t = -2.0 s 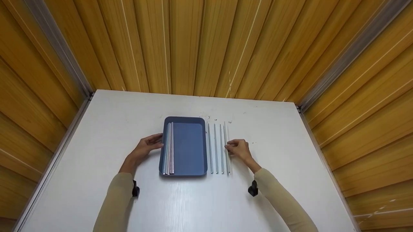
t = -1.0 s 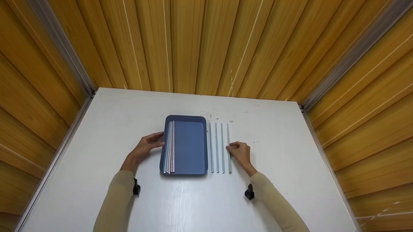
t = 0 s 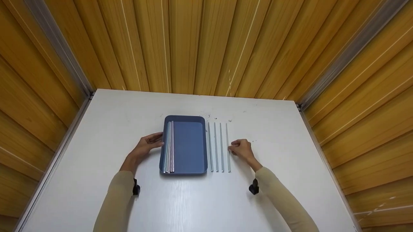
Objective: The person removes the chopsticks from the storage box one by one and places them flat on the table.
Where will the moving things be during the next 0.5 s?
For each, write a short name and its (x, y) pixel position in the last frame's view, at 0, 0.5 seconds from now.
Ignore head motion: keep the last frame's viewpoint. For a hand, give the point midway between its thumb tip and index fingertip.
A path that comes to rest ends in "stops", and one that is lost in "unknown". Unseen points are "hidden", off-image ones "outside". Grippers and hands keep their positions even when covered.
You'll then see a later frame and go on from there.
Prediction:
right hand: (234, 148) (225, 137)

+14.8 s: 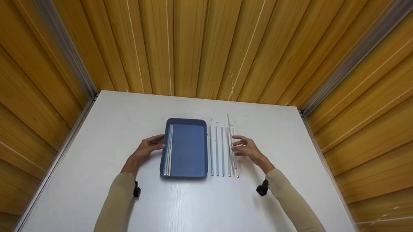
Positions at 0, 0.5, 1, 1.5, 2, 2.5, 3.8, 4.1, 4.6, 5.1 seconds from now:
purple chopstick: (232, 142) (243, 148) (244, 152) stops
right hand: (236, 145) (247, 151) (248, 155) (247, 156) (247, 155) (236, 142) (177, 154) stops

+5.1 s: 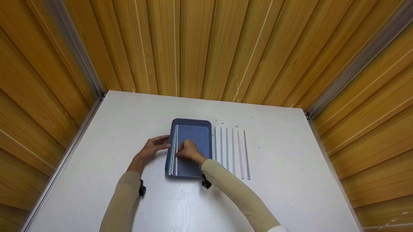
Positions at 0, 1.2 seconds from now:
light pink chopstick: (177, 150) (192, 145)
right hand: (180, 156) (199, 151)

